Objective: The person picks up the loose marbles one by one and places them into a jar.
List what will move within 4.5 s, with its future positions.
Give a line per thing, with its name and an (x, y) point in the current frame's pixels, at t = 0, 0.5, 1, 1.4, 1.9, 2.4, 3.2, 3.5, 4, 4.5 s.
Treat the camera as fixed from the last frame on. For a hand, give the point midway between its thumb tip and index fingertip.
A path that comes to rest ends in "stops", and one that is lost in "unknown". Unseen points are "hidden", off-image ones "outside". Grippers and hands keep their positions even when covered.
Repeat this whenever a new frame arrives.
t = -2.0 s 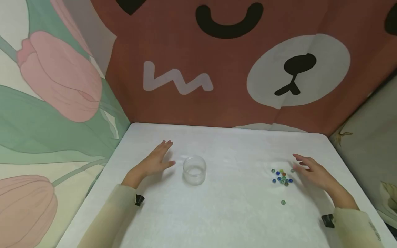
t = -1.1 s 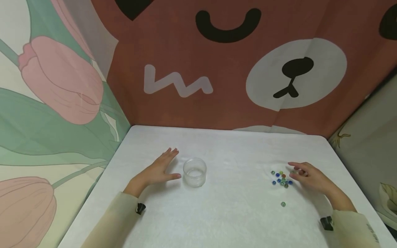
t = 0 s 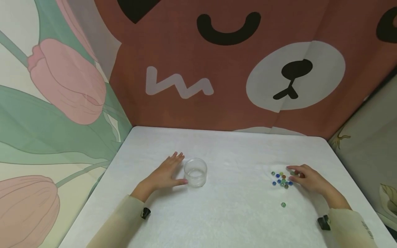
clear glass marble: (292, 173) (292, 173) (292, 173) (292, 174) (292, 173) (290, 172) (282, 168) (275, 167) (260, 166) (246, 164)
right hand: (290, 174) (291, 175) (291, 176) (292, 175) (294, 174) (291, 173) (282, 168) (275, 166) (260, 166) (247, 164)

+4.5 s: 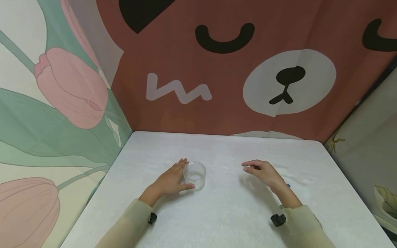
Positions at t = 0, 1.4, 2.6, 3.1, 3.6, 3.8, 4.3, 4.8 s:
clear glass marble: (244, 167) (218, 167) (200, 169) (198, 169) (195, 181) stops
right hand: (245, 167) (218, 168) (201, 170) (199, 170) (200, 168) (203, 167) (213, 168) (229, 170)

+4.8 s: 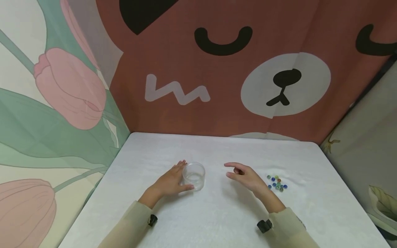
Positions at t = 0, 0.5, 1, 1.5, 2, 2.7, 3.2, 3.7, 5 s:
green glass marble: (279, 207) (279, 207) (279, 207) (279, 207) (279, 207) (279, 207) (279, 207) (279, 207) (274, 199)
right hand: (228, 170) (246, 177) (260, 184) (274, 192) (281, 199) (280, 204) (278, 205) (280, 208) (275, 201)

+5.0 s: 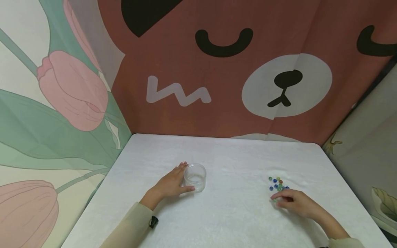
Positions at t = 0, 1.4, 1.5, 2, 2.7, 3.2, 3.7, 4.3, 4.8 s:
green glass marble: (275, 200) (258, 191) (257, 190) (249, 186) (237, 183) (232, 181) (226, 178) (218, 176) (213, 174)
right hand: (276, 202) (259, 191) (258, 190) (250, 185) (237, 183) (232, 180) (226, 179) (219, 177) (213, 175)

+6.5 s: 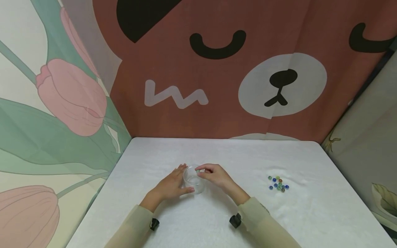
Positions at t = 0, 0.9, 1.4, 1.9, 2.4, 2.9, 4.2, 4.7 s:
green glass marble: (198, 172) (198, 172) (197, 172) (196, 184) hidden hidden hidden hidden
right hand: (198, 172) (197, 173) (197, 173) (197, 170) (200, 170) (206, 170) (229, 174) (236, 174)

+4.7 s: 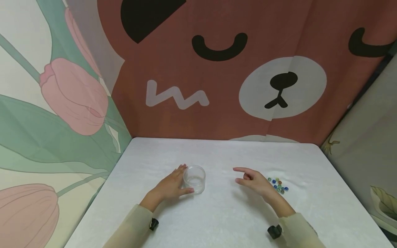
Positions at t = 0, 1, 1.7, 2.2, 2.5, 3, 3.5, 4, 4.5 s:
right hand: (236, 175) (262, 178) (272, 181) (278, 182) (281, 184) (285, 185) (286, 187) stops

